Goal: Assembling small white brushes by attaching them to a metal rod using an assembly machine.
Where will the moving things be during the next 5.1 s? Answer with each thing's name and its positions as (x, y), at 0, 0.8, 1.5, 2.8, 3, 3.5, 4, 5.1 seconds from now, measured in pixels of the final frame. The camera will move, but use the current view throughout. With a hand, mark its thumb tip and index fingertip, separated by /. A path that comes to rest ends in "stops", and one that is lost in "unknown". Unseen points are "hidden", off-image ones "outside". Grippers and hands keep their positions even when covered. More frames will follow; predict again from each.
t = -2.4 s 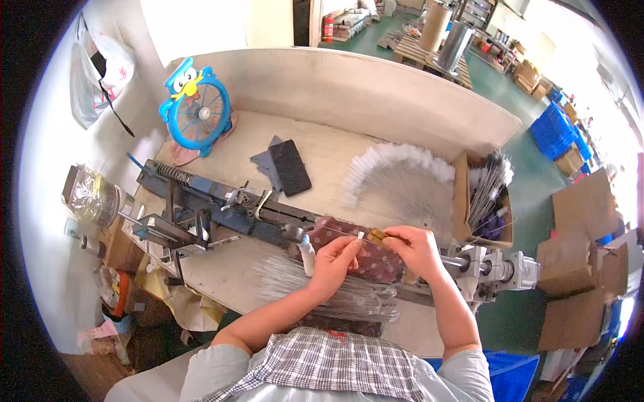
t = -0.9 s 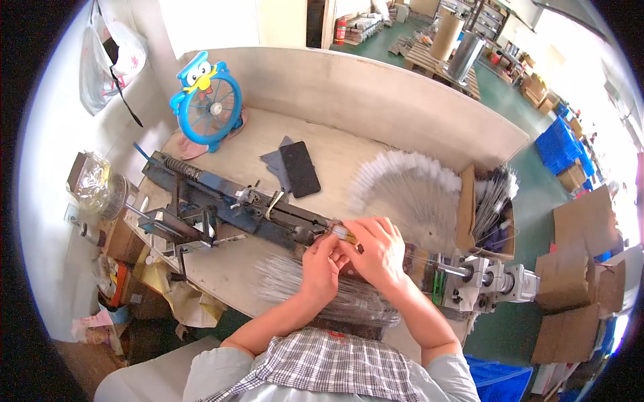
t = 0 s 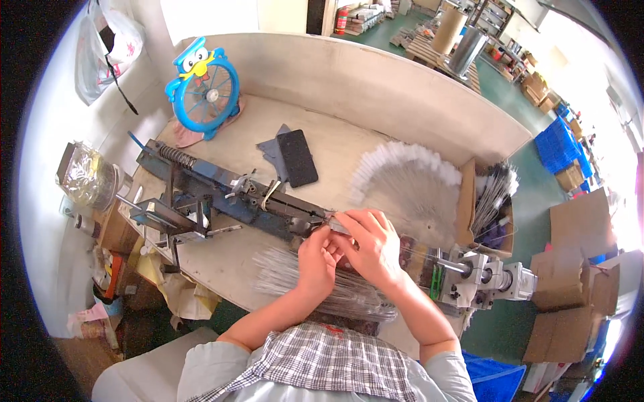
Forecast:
white-wrapped machine lever: (321, 252) (321, 252) (321, 252) (321, 252) (321, 252) (321, 252) (332, 251) (286, 236)
wire brush with white bristles: (338, 225) (340, 226) (340, 226) (355, 229) (355, 229) (355, 229) (355, 229) (352, 250)
left hand: (328, 229)/(334, 228) (332, 230)/(335, 225) (337, 230)/(338, 224) (273, 251)/(281, 244) (177, 248)/(189, 251) (180, 258)/(188, 257) (342, 251)/(340, 254) (403, 254)/(406, 249)
right hand: (343, 238)/(341, 219) (348, 241)/(351, 222) (354, 240)/(356, 228) (381, 278)/(382, 271) (384, 286)/(385, 282) (388, 287)/(389, 286) (405, 289)/(403, 281) (409, 302)/(406, 294)

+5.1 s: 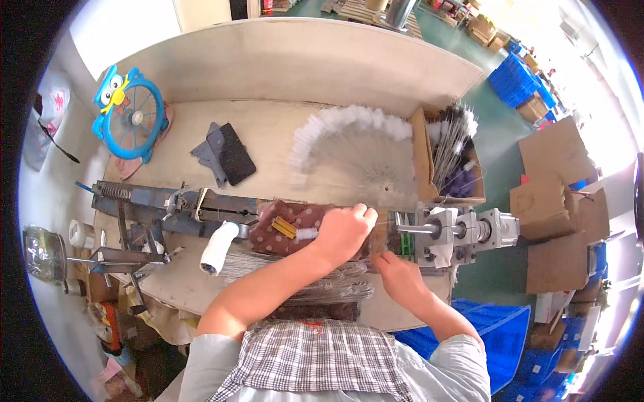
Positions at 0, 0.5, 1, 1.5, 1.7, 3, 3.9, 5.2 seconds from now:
small brass bristle holder: (285, 227) (285, 227) (285, 227) (285, 227) (285, 227) hidden (320, 212) (287, 215)
wire brush with white bristles: (307, 233) (302, 177) hidden hidden hidden hidden hidden hidden
thin metal brush wire: hidden hidden (380, 176) (311, 214) (371, 217) (373, 223) stops
tuft of white bristles: hidden hidden hidden hidden hidden hidden (269, 243) (281, 211)
left hand: (363, 223)/(364, 219) (355, 195)/(357, 189) (330, 249)/(334, 241) (297, 265)/(298, 256) (270, 261)/(271, 253) (235, 244)/(232, 240) (258, 248)/(266, 251) (268, 214)/(292, 220)
right hand: (383, 272)/(378, 264) (380, 276)/(376, 269) (440, 208)/(430, 194) (333, 222)/(332, 216) (278, 219)/(278, 217) (291, 236)/(288, 223) (335, 217)/(330, 204) (294, 212)/(295, 205)

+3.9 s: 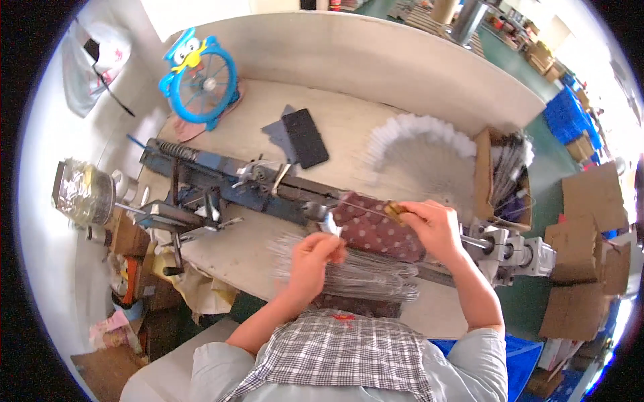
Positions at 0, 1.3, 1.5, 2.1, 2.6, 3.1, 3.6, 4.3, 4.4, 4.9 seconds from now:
small brass bristle holder: (394, 212) (364, 209) (359, 213) (356, 206) stops
tuft of white bristles: (336, 232) (354, 205) (357, 207) (362, 207) (356, 210) (357, 209) (358, 210) (353, 208) (353, 208) (359, 209)
left hand: (324, 235)/(331, 240) (343, 205)/(364, 215) (337, 206)/(354, 210) (352, 212)/(355, 209) (349, 211)/(354, 207) (357, 212)/(357, 212) (354, 212)/(357, 209) (351, 212)/(355, 203) stops
right hand: (407, 219)/(404, 207) (370, 208)/(371, 201) (357, 217)/(364, 199) (374, 223)/(372, 208) (369, 222)/(367, 204) (372, 221)/(371, 208) (372, 221)/(373, 207) (366, 219)/(366, 206) (366, 219)/(367, 206) (370, 221)/(373, 207)

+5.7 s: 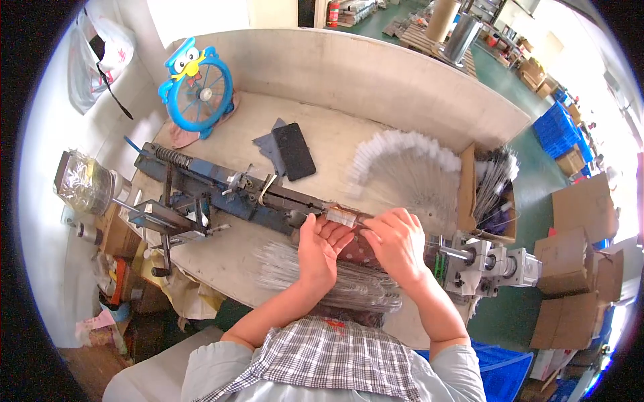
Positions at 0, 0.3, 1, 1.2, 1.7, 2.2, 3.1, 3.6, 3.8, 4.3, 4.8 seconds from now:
white-wrapped machine lever: hidden hidden (324, 246) (324, 246) (323, 247) (287, 228) stops
thin metal brush wire: (364, 223) (364, 223) (364, 223) (364, 223) (364, 223) (364, 223) (388, 231) hidden hidden hidden hidden
thin metal brush wire: hidden hidden hidden hidden hidden hidden hidden hidden hidden (384, 269) (432, 232)
tuft of white bristles: (340, 217) (340, 217) (340, 217) (340, 217) (340, 217) (340, 217) (355, 225) (358, 194) hidden hidden hidden
left hand: (309, 216)/(335, 211) (305, 217)/(338, 215) (154, 252)/(163, 251) (150, 253)/(157, 253) (322, 241)/(321, 239) (300, 239)/(322, 263) (401, 247)/(407, 232) (415, 221)/(422, 206) (405, 248)/(411, 237) (372, 263)/(374, 256) (422, 238)/(430, 238)
right hand: (366, 233)/(369, 222) (370, 238)/(372, 232) (382, 279)/(382, 274) (390, 278)/(389, 274) (407, 278)/(402, 270) (469, 265)/(466, 252) (393, 276)/(391, 274) (394, 271)/(392, 266) (400, 267)/(402, 261) (400, 279)/(404, 271) (451, 235)/(446, 230)

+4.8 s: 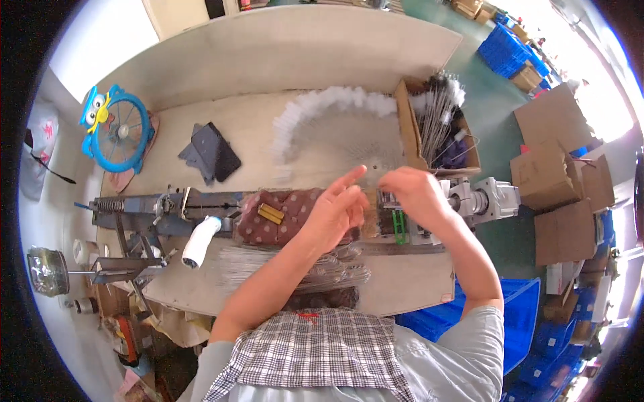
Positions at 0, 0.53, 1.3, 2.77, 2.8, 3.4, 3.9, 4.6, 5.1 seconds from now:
small brass bristle holder: (271, 213) (271, 213) hidden (290, 225) (291, 224) (300, 231) (302, 230) (314, 210) (278, 200)
white-wrapped machine lever: (200, 242) (200, 242) (214, 242) (253, 238) stops
thin metal brush wire: (372, 189) (345, 208) (333, 203) (295, 208) stops
tuft of white bristles: hidden hidden hidden hidden hidden hidden (173, 257) (277, 203) (252, 207)
left hand: (363, 200)/(375, 196) (318, 195)/(332, 207) (221, 240)/(240, 241) (170, 295)/(173, 292) (166, 298)/(167, 296) (179, 251)/(190, 252) (184, 257)/(188, 258) (287, 211)/(293, 209) (267, 212)/(274, 214)
right hand: (395, 186)/(388, 182) (386, 213)/(375, 203) (254, 208)/(256, 203) (295, 231)/(295, 221) (296, 230)/(297, 219) (305, 237)/(307, 225) (309, 230)/(303, 217) (321, 213)/(318, 201) (278, 203)/(279, 196)

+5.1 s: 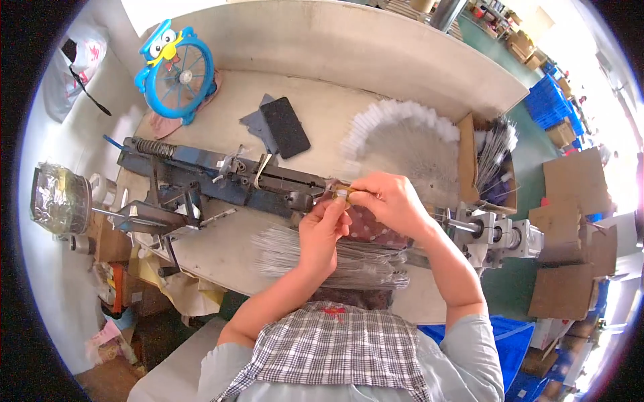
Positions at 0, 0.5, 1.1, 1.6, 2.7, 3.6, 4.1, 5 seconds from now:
small brass bristle holder: (349, 193) (342, 198) (346, 192) (342, 194) (349, 197) (339, 203) stops
white-wrapped machine lever: (316, 224) (316, 224) (316, 224) (316, 224) (316, 224) (316, 224) (332, 215) (274, 221)
black cutter crank handle: (169, 271) (169, 271) (169, 271) (169, 271) (169, 271) (156, 275) (170, 278) (170, 278)
thin metal brush wire: (423, 212) (423, 212) (423, 212) (423, 212) (423, 212) (423, 212) (423, 212) (403, 180)
tuft of white bristles: (341, 194) (341, 195) (346, 193) (342, 196) (359, 197) (359, 197) (359, 197) hidden
left hand: (338, 202)/(343, 206) (311, 194)/(335, 196) (337, 201)/(342, 195) (332, 199)/(338, 194) (303, 196)/(340, 192) (162, 258)/(170, 253) (348, 215)/(356, 223) (387, 180)/(389, 176)
right hand: (356, 196)/(355, 190) (342, 207)/(345, 186) (360, 210)/(357, 193) (354, 208)/(353, 192) (380, 215)/(382, 209) (407, 255)/(408, 250) (412, 258)/(408, 249) (432, 217)/(432, 213)

